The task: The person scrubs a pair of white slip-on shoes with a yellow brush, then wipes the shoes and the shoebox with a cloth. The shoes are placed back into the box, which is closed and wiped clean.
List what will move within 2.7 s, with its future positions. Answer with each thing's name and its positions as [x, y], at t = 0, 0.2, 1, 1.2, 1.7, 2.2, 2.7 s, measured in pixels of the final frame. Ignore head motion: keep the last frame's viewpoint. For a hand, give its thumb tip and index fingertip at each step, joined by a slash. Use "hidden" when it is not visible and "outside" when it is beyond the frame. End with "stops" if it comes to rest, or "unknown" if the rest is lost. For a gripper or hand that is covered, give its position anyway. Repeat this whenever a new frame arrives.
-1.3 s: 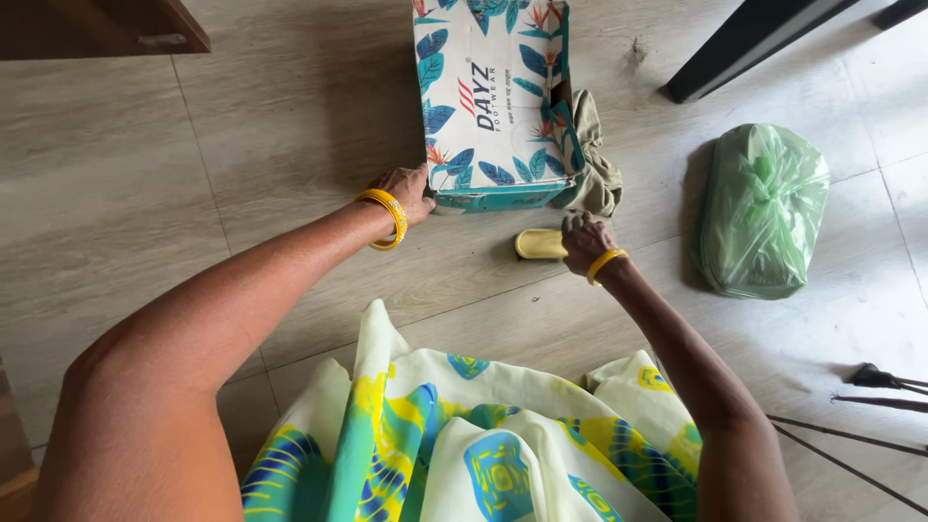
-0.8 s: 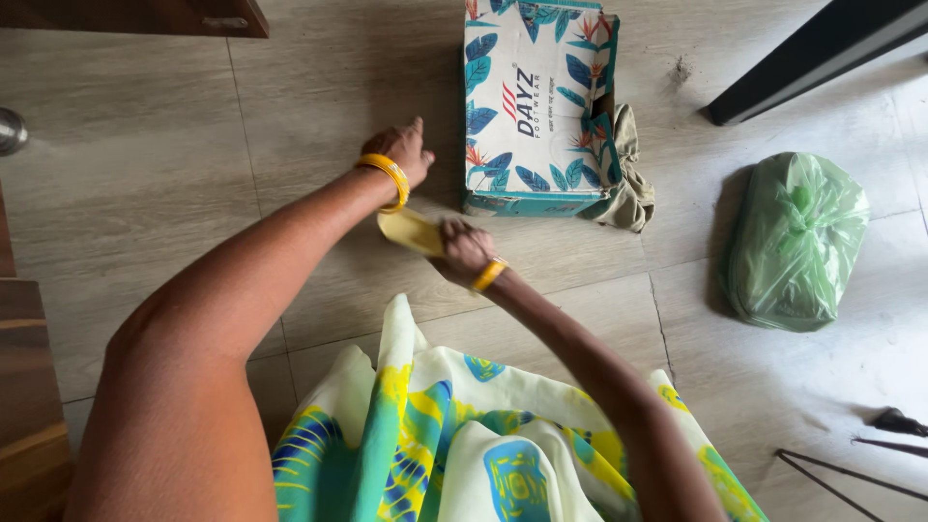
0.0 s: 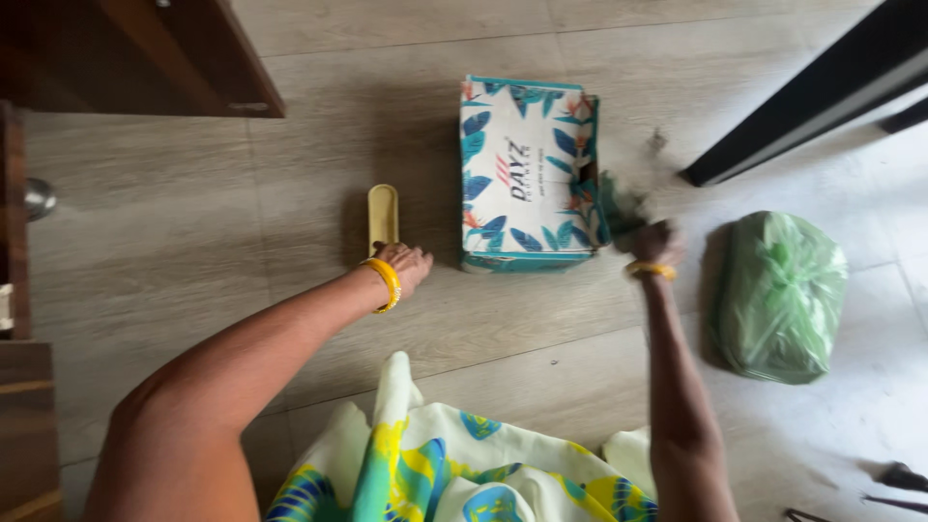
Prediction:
yellow brush: [383, 222] [391, 245] stops
khaki cloth: [626, 215] [671, 166] [246, 311] stops
left hand: [408, 274]/[420, 258] [392, 255]/[395, 248] [275, 114]/[264, 116] [314, 175]/[317, 172] [366, 250]/[373, 238] [253, 276]/[261, 268] [215, 268]/[205, 232]
right hand: [644, 218]/[646, 216] [695, 175]/[690, 176] [449, 330]/[461, 310] [541, 431]/[563, 409] [504, 321]/[506, 308] [470, 322]/[470, 312] [364, 226]/[345, 212]

